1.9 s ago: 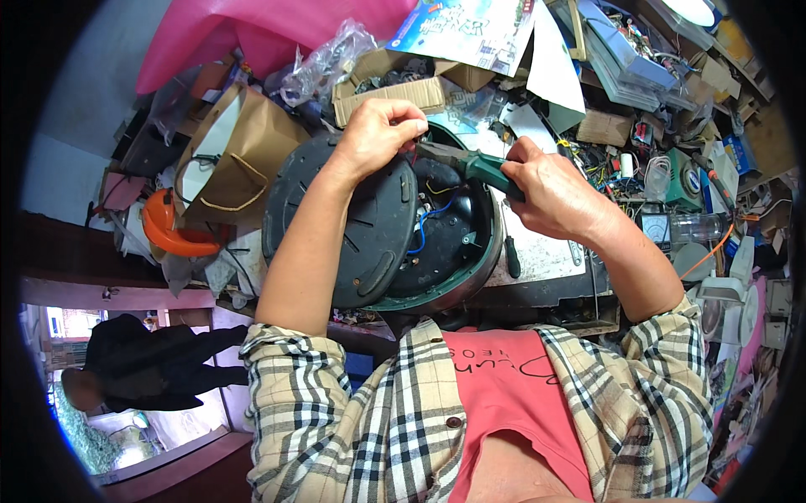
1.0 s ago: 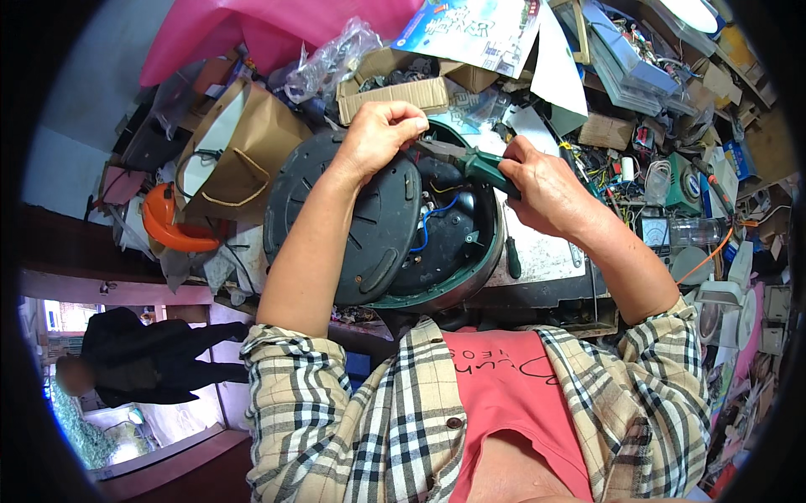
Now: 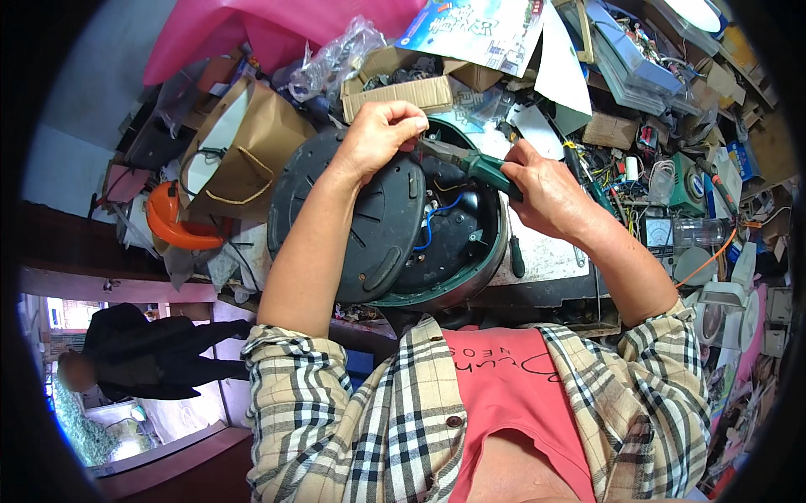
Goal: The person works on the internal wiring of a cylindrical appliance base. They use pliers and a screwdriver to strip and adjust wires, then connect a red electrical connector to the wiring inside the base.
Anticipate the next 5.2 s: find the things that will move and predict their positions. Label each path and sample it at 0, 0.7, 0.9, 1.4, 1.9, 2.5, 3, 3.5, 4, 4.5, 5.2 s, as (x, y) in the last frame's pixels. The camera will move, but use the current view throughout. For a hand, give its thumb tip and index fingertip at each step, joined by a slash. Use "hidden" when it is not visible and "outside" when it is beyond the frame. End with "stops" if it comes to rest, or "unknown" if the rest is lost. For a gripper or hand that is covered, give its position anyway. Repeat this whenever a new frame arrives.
green-handled combination pliers: (476, 162) (475, 163) (473, 166) (475, 165) (476, 165) (476, 166) (452, 154) (454, 157) (464, 163) (464, 157) (460, 157)
left hand: (427, 122)/(427, 126) (426, 122)/(427, 127) (426, 122)/(426, 128) (426, 123)/(426, 128) (425, 123)/(423, 128) (439, 144)/(436, 111) (509, 191)/(510, 131) (509, 189)/(514, 140) (511, 196)/(537, 144) (526, 201)/(524, 174) (508, 175)/(513, 172)
right hand: (521, 197)/(510, 184) (514, 198)/(506, 176) (509, 201)/(502, 174) (513, 198)/(513, 169) (516, 192)/(513, 163) (516, 189)/(512, 162) (505, 195)/(499, 160) (525, 201)/(533, 177) (517, 198)/(516, 184) (567, 191)/(570, 165) (610, 227)/(608, 223)

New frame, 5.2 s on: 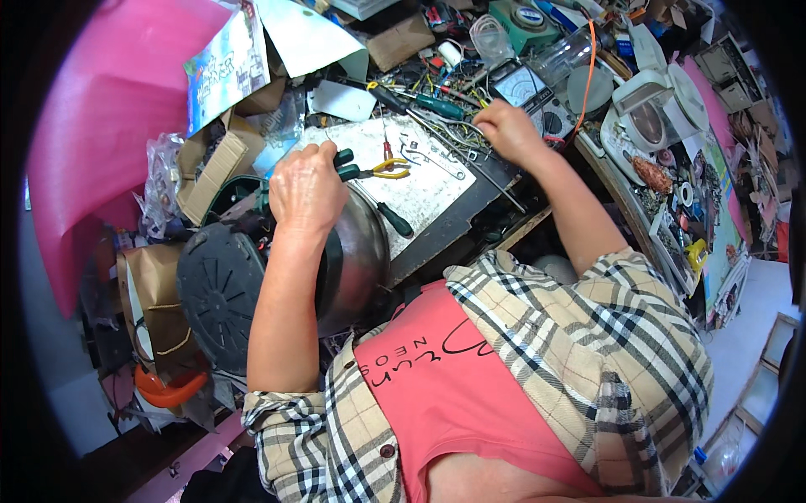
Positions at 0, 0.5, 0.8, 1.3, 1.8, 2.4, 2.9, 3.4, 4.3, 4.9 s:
green-handled combination pliers: (270, 194) (290, 181) (291, 178) (294, 168) (302, 152) (302, 152) (303, 151) (302, 153) (305, 156) (291, 179)
silver needle-nose pliers: (463, 133) (469, 116) (473, 105) (346, 77) (247, 172) (249, 175) (248, 177) (235, 185) (138, 156) (375, 92)
left hand: (323, 170)/(327, 162) (342, 162)/(343, 154) (347, 163)/(348, 153) (356, 155)/(352, 149) (363, 131)/(355, 110) (363, 130)/(355, 110) (365, 128)/(354, 104) (356, 123)/(348, 102) (360, 154)/(359, 145) (349, 161)/(347, 150)
right hand: (478, 124)/(474, 122) (459, 122)/(466, 119) (479, 96)/(469, 95) (371, 83)/(363, 105) (291, 154)/(297, 143) (293, 155)/(297, 146) (287, 158)/(290, 145) (267, 164)/(261, 140) (153, 104)/(138, 114) (401, 104)/(411, 103)

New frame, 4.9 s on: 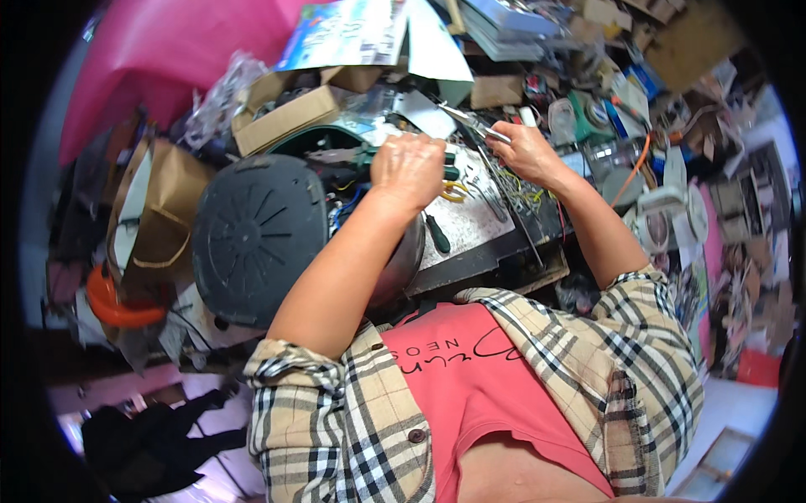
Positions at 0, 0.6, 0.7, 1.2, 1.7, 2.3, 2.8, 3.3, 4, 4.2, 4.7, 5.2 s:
green-handled combination pliers: (369, 157) (353, 162) (354, 162) (359, 160) (397, 134) (400, 124) (369, 155) (366, 161) (398, 160) (451, 154) (507, 171) (474, 235)
silver needle-nose pliers: (474, 122) (510, 191) (513, 178) hidden hidden hidden hidden hidden hidden hidden hidden (508, 184)
left hand: (428, 167)/(430, 157) (417, 171)/(423, 160) (419, 171)/(425, 159) (420, 171)/(427, 159) (450, 159)/(448, 157) (435, 159)/(435, 154) (431, 170)/(432, 135) (428, 186)/(431, 146) (307, 163)/(311, 156) (310, 167)/(312, 160) (333, 165)/(329, 162) (328, 164)/(323, 161)
right hand: (487, 141)/(492, 144) (522, 199)/(525, 196) (522, 193)/(529, 183) (461, 162)/(462, 163) (461, 71)/(456, 67) (284, 146)/(260, 144) (434, 153)/(433, 111) (439, 189)/(433, 148) (445, 186)/(445, 166) (477, 197)/(478, 182) (521, 212)/(524, 200) (500, 269)/(499, 245)

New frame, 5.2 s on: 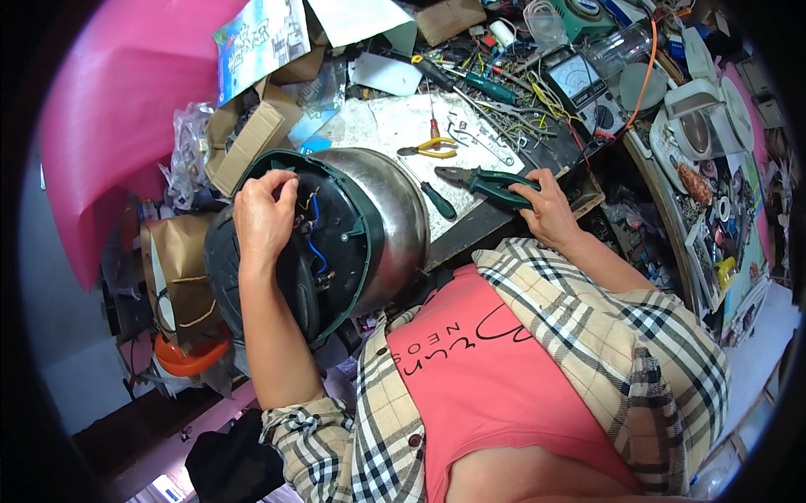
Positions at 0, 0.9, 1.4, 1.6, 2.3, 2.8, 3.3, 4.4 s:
green-handled combination pliers: (485, 182) (472, 184) stops
silver needle-nose pliers: (504, 111) (504, 111) (504, 111) (504, 111) (504, 111) (504, 111) (521, 85) (344, 164)
left hand: (293, 179)/(290, 176) (288, 188)/(285, 183) (287, 186)/(284, 183) (290, 184)/(287, 181) (290, 183)/(286, 179) (297, 182)/(295, 178) (299, 202)/(297, 194) (296, 206)/(293, 197)
right hand: (524, 212)/(514, 188) (486, 156)/(487, 154) (468, 226)/(476, 221) (483, 204)/(490, 202) (511, 148)/(515, 141) (523, 117)/(525, 106) (525, 95)/(517, 95) (385, 159)/(383, 151)

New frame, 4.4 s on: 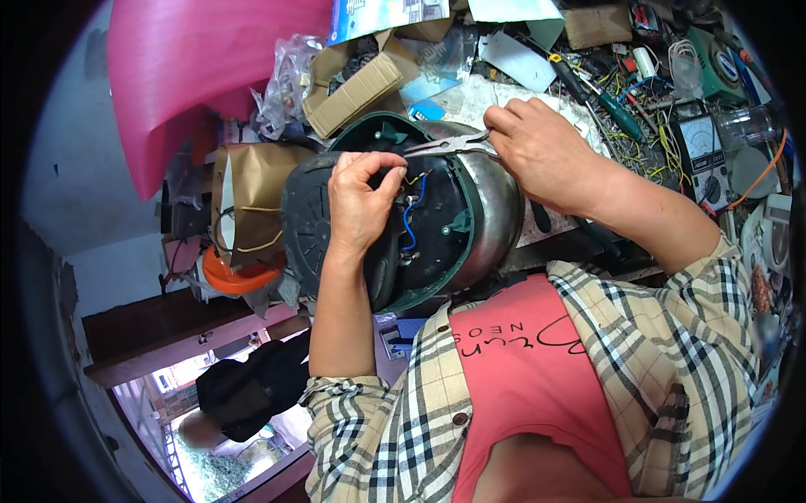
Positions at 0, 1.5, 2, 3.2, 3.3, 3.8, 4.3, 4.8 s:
silver needle-nose pliers: (458, 145) (450, 163) stops
right hand: (505, 157)/(504, 147) (496, 173)/(503, 160) (499, 174)/(502, 159) (496, 181)/(499, 166) (497, 182)/(500, 167) (497, 182)/(501, 167) stops

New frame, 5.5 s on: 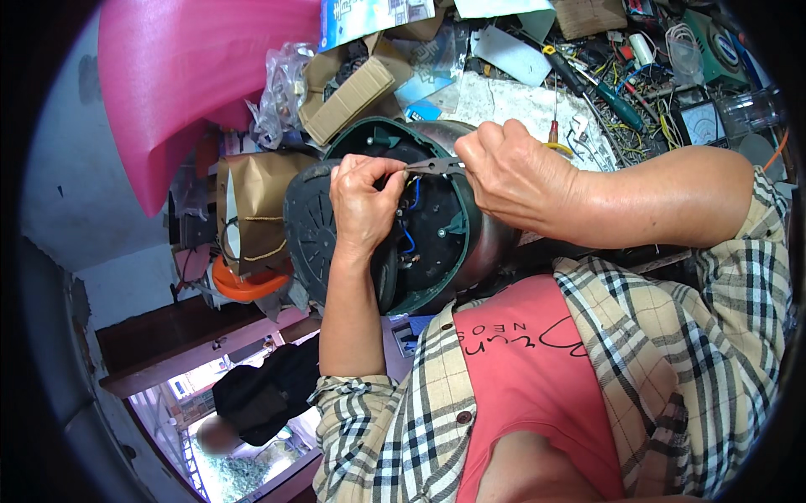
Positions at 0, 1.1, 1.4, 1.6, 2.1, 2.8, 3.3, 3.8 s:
silver needle-nose pliers: (442, 166) (471, 156) (459, 165) (447, 169) (445, 181) stops
left hand: (402, 174)/(398, 169) (406, 186)/(402, 173) (394, 183)/(393, 176) (392, 189)/(391, 182) (392, 198)/(391, 191) stops
right hand: (503, 183)/(500, 159) (527, 168)/(530, 161) (510, 172)/(514, 163) (501, 175)/(506, 164) (495, 183)/(496, 167) (499, 193)/(499, 174) stops

